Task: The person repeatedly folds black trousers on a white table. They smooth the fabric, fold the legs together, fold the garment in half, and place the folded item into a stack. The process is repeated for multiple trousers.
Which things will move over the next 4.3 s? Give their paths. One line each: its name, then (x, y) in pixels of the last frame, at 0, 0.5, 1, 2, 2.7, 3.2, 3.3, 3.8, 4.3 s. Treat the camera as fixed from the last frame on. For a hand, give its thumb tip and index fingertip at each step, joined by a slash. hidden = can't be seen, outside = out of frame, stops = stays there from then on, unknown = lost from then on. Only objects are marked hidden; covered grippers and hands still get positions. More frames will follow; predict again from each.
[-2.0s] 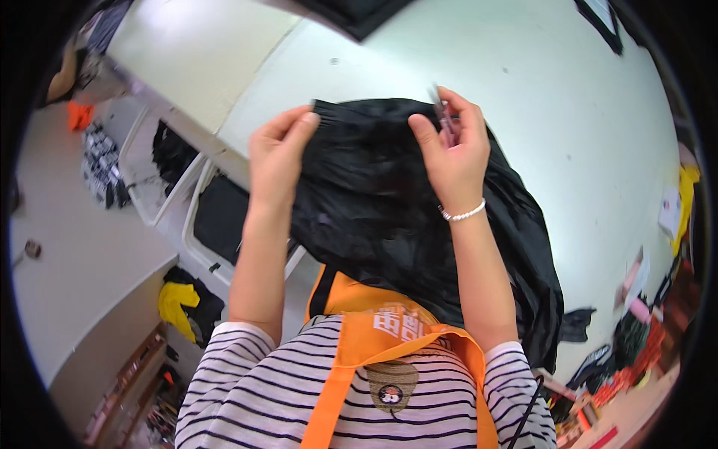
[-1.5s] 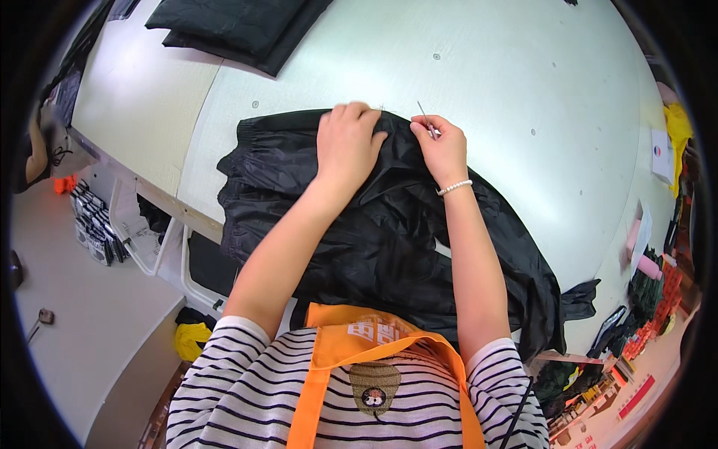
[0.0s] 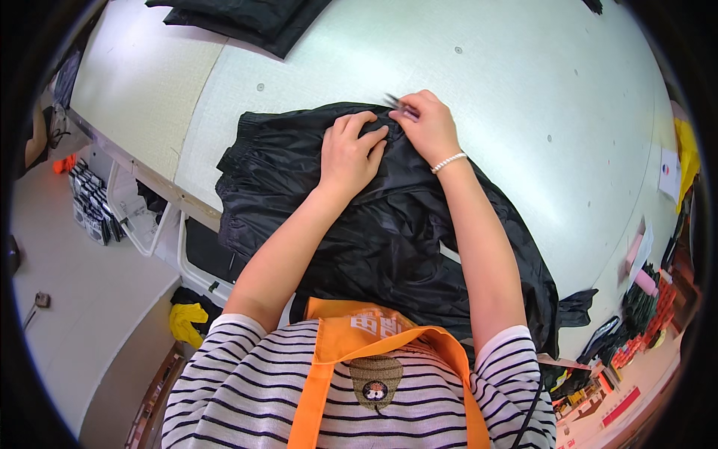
black trousers: (402, 224) (402, 221) (401, 221) (403, 217) (402, 218) (393, 229) (394, 227) (402, 215) (398, 279)
pink thread snips: (403, 107) (428, 98) (411, 114) (434, 93) (404, 108) hidden hidden hidden (359, 340)
left hand: (380, 143)/(383, 131) (385, 114)/(378, 105) (385, 115)/(381, 108) (390, 115)/(386, 111) (387, 114)/(388, 108) (241, 263)/(231, 261) (271, 274)/(276, 270) (293, 273)/(303, 258) (291, 321)/(299, 312)
right hand: (395, 111)/(402, 107) (412, 98)/(417, 97) (403, 120)/(412, 114) (417, 89)/(427, 92) (407, 114)/(418, 112) (374, 285)/(371, 277) (358, 303)/(359, 287) (360, 270)/(363, 268) (347, 340)/(335, 340)

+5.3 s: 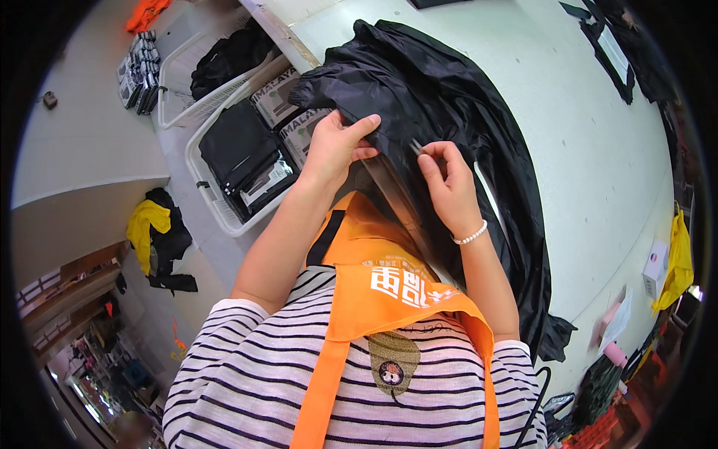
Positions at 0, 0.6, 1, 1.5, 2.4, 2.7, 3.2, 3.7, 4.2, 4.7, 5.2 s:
black trousers: (460, 129) (464, 130) (474, 124) (478, 132) (465, 134) (456, 135) (456, 136) (467, 134) stops
pink thread snips: (422, 152) (400, 142) (435, 134) hidden hidden (413, 161) (384, 124) (415, 123) (397, 147) stops
left hand: (375, 117)/(370, 113) (381, 115)/(374, 110) (378, 116)/(372, 110) (367, 119)/(363, 108) (352, 124)/(352, 113) (344, 127)/(345, 118) (357, 120)/(355, 111) (361, 111)/(358, 104) (368, 115)/(362, 103) (369, 114)/(364, 105) (373, 113)/(368, 106)
right hand: (421, 160)/(426, 157) (400, 148)/(409, 145) (414, 132)/(421, 127) (413, 103)/(414, 104) (387, 154)/(384, 157) (399, 159)/(398, 151) (382, 130)/(382, 127) (409, 128)/(416, 121) (396, 152)/(405, 148) stops

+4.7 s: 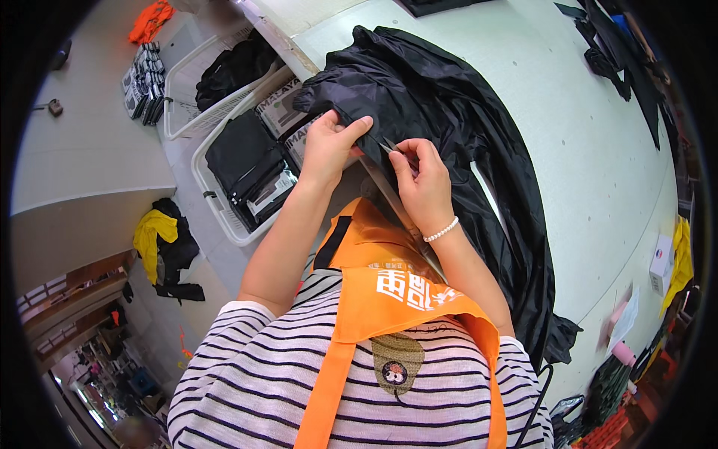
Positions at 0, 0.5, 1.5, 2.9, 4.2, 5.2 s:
black trousers: (458, 137) (459, 138) (441, 146) (437, 116) (419, 82) (397, 63)
pink thread snips: (396, 150) (394, 148) (486, 74) (413, 53) (494, 38) (432, 39)
left hand: (367, 120)/(362, 112) (370, 119)/(366, 113) (321, 133)/(323, 142) (407, 114)/(409, 87) (392, 59)/(384, 54) (359, 40)/(361, 33)
right hand: (394, 155)/(403, 151) (394, 152)/(403, 149) (480, 73)/(484, 83) (416, 59)/(418, 53) (477, 30)/(468, 40) (399, 38)/(402, 18)

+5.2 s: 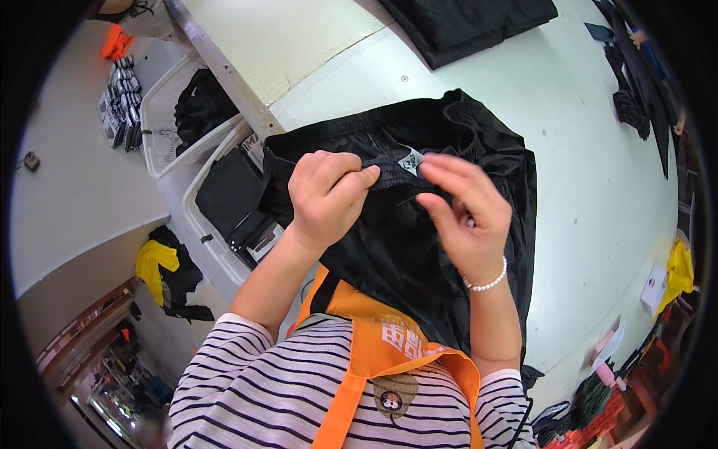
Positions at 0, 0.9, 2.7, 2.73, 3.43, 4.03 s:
black trousers: (415, 253) (469, 262) (477, 260) (483, 270) (434, 298) (499, 348)
pink thread snips: (468, 219) hidden (533, 338) (534, 344) (543, 386) (542, 393)
left hand: (362, 173)/(365, 175) (418, 123)/(452, 79) (467, 260)/(490, 219) (463, 267)/(488, 228) (403, 227)/(415, 187) (405, 230)/(421, 191)
right hand: (421, 198)/(430, 165) (482, 380)/(520, 365) (524, 331)/(529, 332) (523, 340)/(529, 341) (537, 384)/(541, 383) (533, 406)/(534, 404)

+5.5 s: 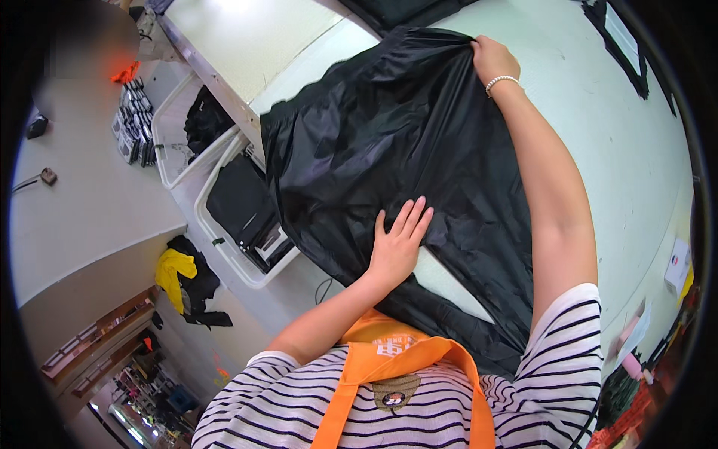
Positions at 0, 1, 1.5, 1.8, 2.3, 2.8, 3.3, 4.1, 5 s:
black trousers: (449, 213) (480, 255) (529, 309) (537, 316) (524, 276) (511, 256) (536, 289) (517, 278) (457, 225)
left hand: (414, 244)/(429, 212) (267, 179)/(287, 174) (191, 129)/(211, 118) (184, 95)/(204, 88) (464, 241)/(480, 213) (423, 232)/(448, 193) (408, 213)/(431, 187) (389, 262)/(403, 250) (364, 69)/(359, 65)
right hand: (467, 48)/(474, 41) (523, 386)/(526, 393) (547, 448)/(545, 447) (555, 444)/(558, 440) (577, 366)/(574, 366) (577, 371)/(577, 371) (555, 366)/(551, 373) (553, 387)/(553, 386) (509, 173)/(511, 173)

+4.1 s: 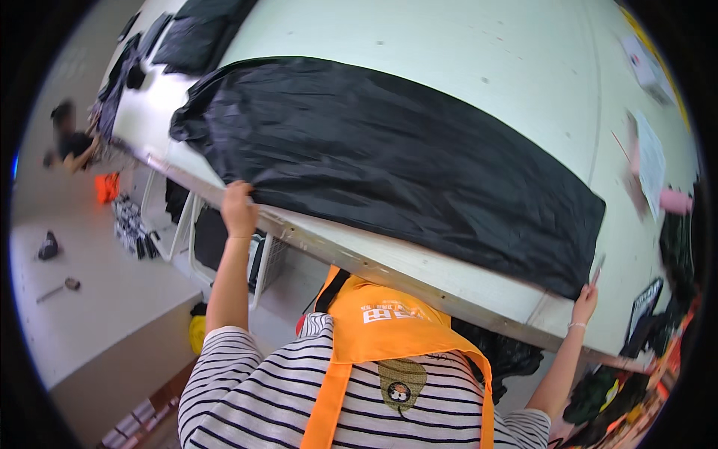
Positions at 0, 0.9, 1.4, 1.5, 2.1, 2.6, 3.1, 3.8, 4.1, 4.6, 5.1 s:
black trousers: (404, 163) (305, 151) (274, 127) (283, 129) (295, 147) (338, 173) (419, 187) (412, 184) (380, 168) (353, 171) (336, 185)
left hand: (250, 201)/(247, 186) (203, 101)/(205, 100) (163, 98)/(183, 96) (175, 103)/(192, 108) (241, 142)/(243, 119) (297, 209)/(311, 177) (335, 237)/(360, 197) (229, 196)/(230, 165) (205, 182)/(217, 153) (199, 174)/(206, 168) (224, 139)/(214, 139)
right hand: (586, 286)/(587, 285) (318, 87)/(326, 85) (306, 82)/(314, 84) (310, 79)/(318, 70) (291, 85)/(296, 71) (329, 101)/(340, 83) (511, 154)/(542, 161) (536, 291)/(535, 269) (554, 277)/(548, 247) (542, 272)/(535, 260) (549, 248)/(554, 252)

